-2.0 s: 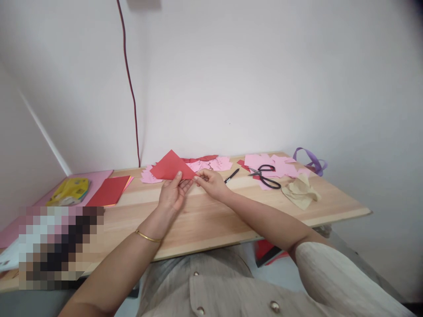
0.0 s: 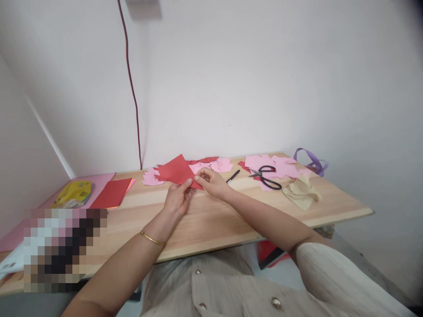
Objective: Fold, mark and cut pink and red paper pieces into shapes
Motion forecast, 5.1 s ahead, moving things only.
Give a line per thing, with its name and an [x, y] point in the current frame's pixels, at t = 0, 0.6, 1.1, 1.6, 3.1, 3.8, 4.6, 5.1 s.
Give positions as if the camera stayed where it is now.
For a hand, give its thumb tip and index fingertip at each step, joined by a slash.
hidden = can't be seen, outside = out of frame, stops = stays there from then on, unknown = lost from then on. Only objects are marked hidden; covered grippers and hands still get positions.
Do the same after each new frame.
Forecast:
folded red paper: [178, 171] [186, 173] [192, 174] [189, 191] [189, 195] [188, 196] [184, 193] [187, 196]
left hand: [193, 179]/[191, 177] [198, 182]/[196, 178] [165, 167]/[166, 176] [204, 213]/[205, 205] [196, 222]/[188, 211] [200, 223]/[192, 213] [208, 217]/[203, 192] [192, 232]/[190, 200]
right hand: [196, 179]/[198, 180] [201, 175]/[203, 178] [204, 173]/[206, 178] [198, 188]/[201, 189] [223, 199]/[219, 197] [203, 200]/[195, 195] [207, 209]/[205, 200] [211, 203]/[203, 199]

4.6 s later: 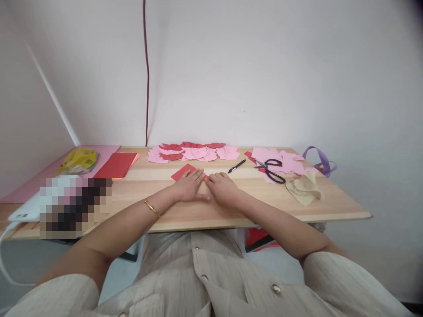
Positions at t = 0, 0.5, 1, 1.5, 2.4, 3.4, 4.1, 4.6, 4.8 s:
folded red paper: [187, 173] [190, 176] [194, 179] [194, 180] [193, 180] [194, 178] [193, 179] [192, 182] [191, 182]
left hand: [209, 198]/[206, 174] [192, 209]/[192, 181] [203, 210]/[198, 184] [201, 214]/[198, 184] [194, 209]/[200, 186] [194, 210]/[200, 186] [192, 213]/[199, 189] [189, 184]/[187, 174] [192, 173]/[189, 165]
right hand: [209, 190]/[207, 182] [213, 186]/[206, 181] [206, 182]/[197, 177] [206, 174]/[197, 171] [205, 184]/[197, 177] [208, 174]/[202, 168] [208, 177]/[201, 174] [202, 178]/[205, 175] [200, 181]/[201, 171]

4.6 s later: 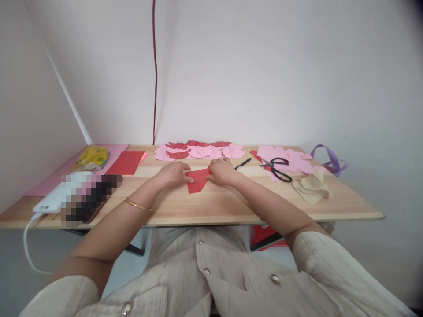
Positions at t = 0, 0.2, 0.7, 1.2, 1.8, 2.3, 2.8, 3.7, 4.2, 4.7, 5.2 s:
folded red paper: [197, 180] [196, 180] [202, 159] [203, 154] [202, 155] stops
left hand: [194, 181]/[192, 173] [197, 171]/[194, 163] [191, 150]/[193, 150] [194, 155]/[189, 159] [192, 152]/[188, 156] [198, 159]/[195, 157] [194, 155]/[190, 155] [197, 157]/[193, 157] [196, 156]/[192, 157] [195, 156]/[190, 157] [197, 159]/[195, 156]
right hand: [206, 176]/[210, 173] [205, 179]/[206, 170] [210, 160]/[213, 163] [207, 160]/[208, 160] [208, 160]/[206, 157] [209, 159]/[209, 160] [209, 159]/[209, 158] [211, 156]/[212, 159] [211, 156]/[211, 158] [211, 155]/[215, 158] [211, 157]/[210, 158]

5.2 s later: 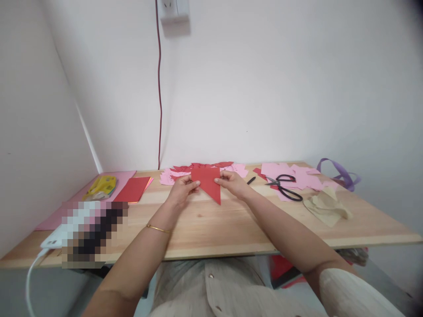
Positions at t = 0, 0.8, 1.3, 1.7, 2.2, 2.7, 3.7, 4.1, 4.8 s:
folded red paper: [208, 180] [208, 180] [207, 179] [207, 181] [206, 193] stops
left hand: [202, 182]/[200, 179] [198, 178]/[196, 181] [195, 174]/[193, 179] [199, 180]/[197, 179] [192, 197]/[195, 200] [195, 206]/[195, 208] [193, 206]/[189, 209] [194, 206]/[206, 199] [195, 207]/[205, 205]
right hand: [215, 180]/[214, 180] [214, 180]/[212, 178] [214, 179]/[212, 178] [215, 180]/[215, 179] [216, 194]/[213, 197] [215, 203]/[215, 203] [211, 200]/[215, 199] [213, 200]/[211, 194] [211, 205]/[208, 204]

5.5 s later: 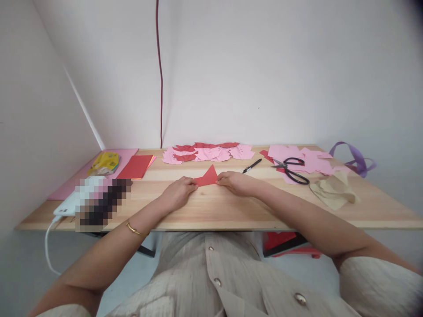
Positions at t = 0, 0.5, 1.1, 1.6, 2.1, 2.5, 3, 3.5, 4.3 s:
folded red paper: [207, 178] [210, 179] [208, 185] [209, 174] [213, 178] [204, 170] [205, 175] [200, 166] [204, 166]
left hand: [196, 189]/[200, 188] [193, 188]/[199, 189] [189, 181]/[194, 181] [206, 166]/[203, 168] [208, 173]/[204, 174] [198, 165]/[196, 166] [205, 168]/[205, 171] [193, 161]/[192, 164] [205, 172]/[204, 167]
right hand: [221, 185]/[216, 188] [229, 190]/[223, 194] [214, 189]/[217, 182] [210, 181]/[210, 178] [211, 160]/[215, 163] [215, 161]/[217, 162] [213, 169]/[211, 171] [223, 157]/[221, 155] [219, 154]/[214, 149]

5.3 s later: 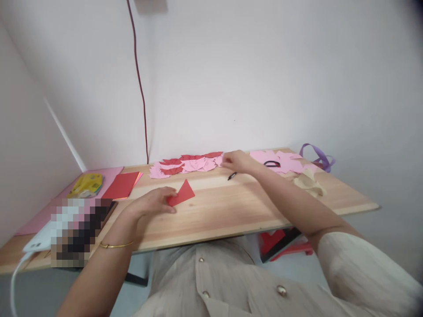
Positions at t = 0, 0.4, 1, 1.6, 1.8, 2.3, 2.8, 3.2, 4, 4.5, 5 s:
black-handled scissors: [269, 169] [269, 172] [240, 179] [203, 188] [199, 192] [197, 195] [193, 197] [192, 198] [198, 194] [195, 195] [194, 198]
left hand: [175, 209]/[178, 197] [186, 200]/[180, 197] [183, 202]/[178, 196] [186, 202]/[179, 198] [186, 193]/[189, 187] [184, 197]/[191, 195] stops
right hand: [223, 165]/[227, 168] [261, 175]/[270, 178] unknown

